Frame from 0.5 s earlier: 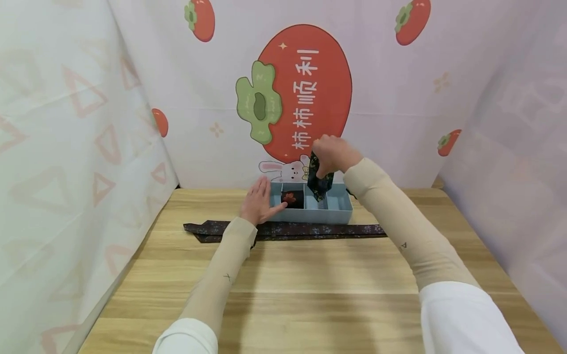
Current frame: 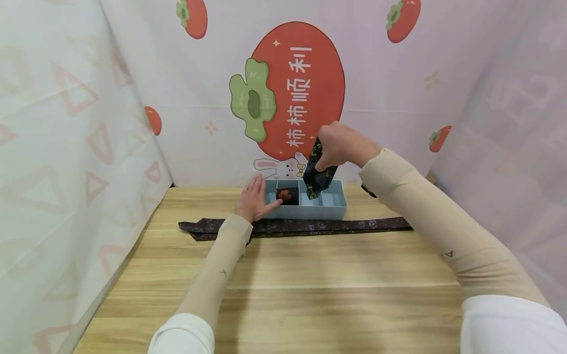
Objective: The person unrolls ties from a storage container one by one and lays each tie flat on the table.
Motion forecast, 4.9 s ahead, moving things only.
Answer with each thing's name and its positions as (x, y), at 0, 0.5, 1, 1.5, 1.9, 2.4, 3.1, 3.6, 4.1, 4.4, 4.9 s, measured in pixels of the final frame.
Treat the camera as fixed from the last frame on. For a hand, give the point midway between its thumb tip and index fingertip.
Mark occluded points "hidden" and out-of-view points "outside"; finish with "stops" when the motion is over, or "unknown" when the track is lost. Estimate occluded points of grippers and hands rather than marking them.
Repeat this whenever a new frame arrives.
navy tie with blue and yellow pattern: (317, 173) (313, 205) (310, 245) (303, 259) (305, 261) (314, 260) (315, 257) (317, 258) stops
right hand: (317, 159) (319, 198) (321, 232) (313, 253) (315, 256) (328, 250) (340, 233) (323, 236) (313, 251) (318, 252) (326, 250)

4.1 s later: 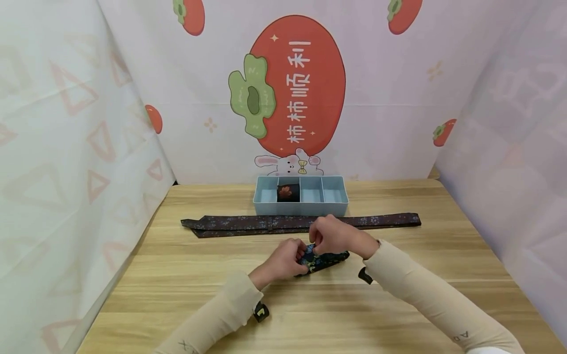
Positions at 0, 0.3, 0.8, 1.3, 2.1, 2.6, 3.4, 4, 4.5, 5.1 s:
navy tie with blue and yellow pattern: (320, 259) (318, 259) (319, 258) (319, 260) (316, 260) (308, 262) (318, 260) (320, 260) (314, 261) (310, 262)
left hand: (308, 262) (308, 262) (304, 264) (295, 267) (285, 266) (282, 266) (282, 266) (280, 266) (272, 267) (262, 267)
right hand: (313, 249) (318, 249) (327, 248) (344, 251) (338, 247) (328, 259) (359, 254) (364, 251) (354, 253) (358, 256)

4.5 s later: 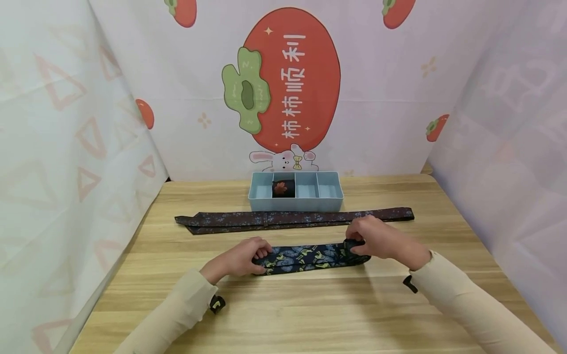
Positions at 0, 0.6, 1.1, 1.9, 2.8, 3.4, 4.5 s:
navy tie with blue and yellow pattern: (310, 257) (306, 258) (301, 259) (304, 259) (299, 259) (301, 259) (287, 259)
left hand: (268, 263) (258, 263) (257, 263) (243, 264) (239, 263) (231, 262) (220, 264)
right hand: (350, 248) (353, 251) (340, 256) (369, 255) (354, 257) (379, 257) (355, 258)

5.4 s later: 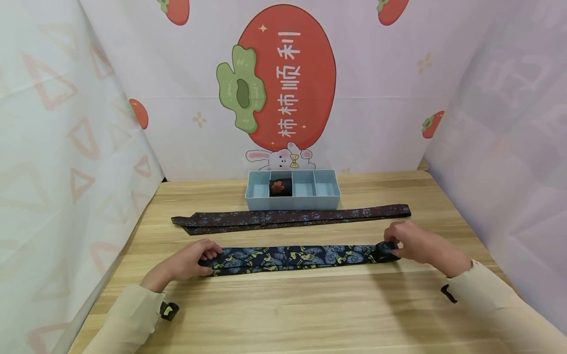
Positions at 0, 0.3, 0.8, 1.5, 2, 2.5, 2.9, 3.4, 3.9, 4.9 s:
left hand: (217, 265) (217, 265) (216, 264) (209, 265) (209, 265) (209, 265) (209, 266) (199, 267) stops
right hand: (390, 253) (395, 253) (379, 250) (373, 250) (393, 248) (408, 250) (399, 246) (378, 251) (399, 247) (402, 251)

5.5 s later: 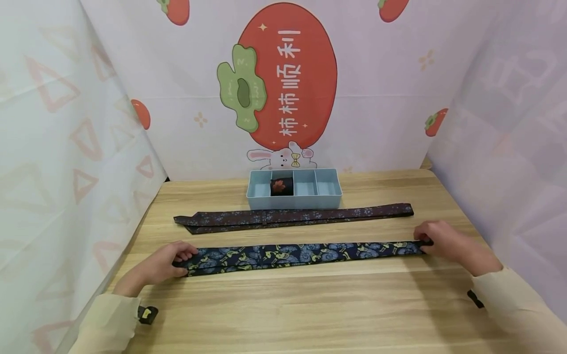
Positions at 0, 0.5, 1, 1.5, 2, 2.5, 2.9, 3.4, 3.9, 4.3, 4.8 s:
left hand: (192, 266) (194, 263) (195, 260) (201, 236) (229, 190) (259, 180) (267, 184) unknown
right hand: (421, 248) (422, 245) (421, 240) (409, 215) (353, 188) (299, 177) (283, 180) (282, 189) (280, 192) stops

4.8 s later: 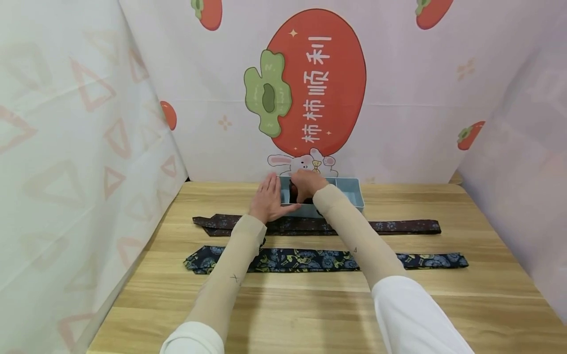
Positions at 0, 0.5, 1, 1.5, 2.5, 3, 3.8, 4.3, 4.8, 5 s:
black tie with orange motifs: (297, 194) (301, 183) (318, 174) (329, 203) (335, 280) (333, 296) (338, 298) (343, 298) stops
right hand: (296, 196) (300, 180) (316, 167) (331, 198) (349, 272) (346, 289) (351, 295) (360, 292) (372, 283) (371, 276)

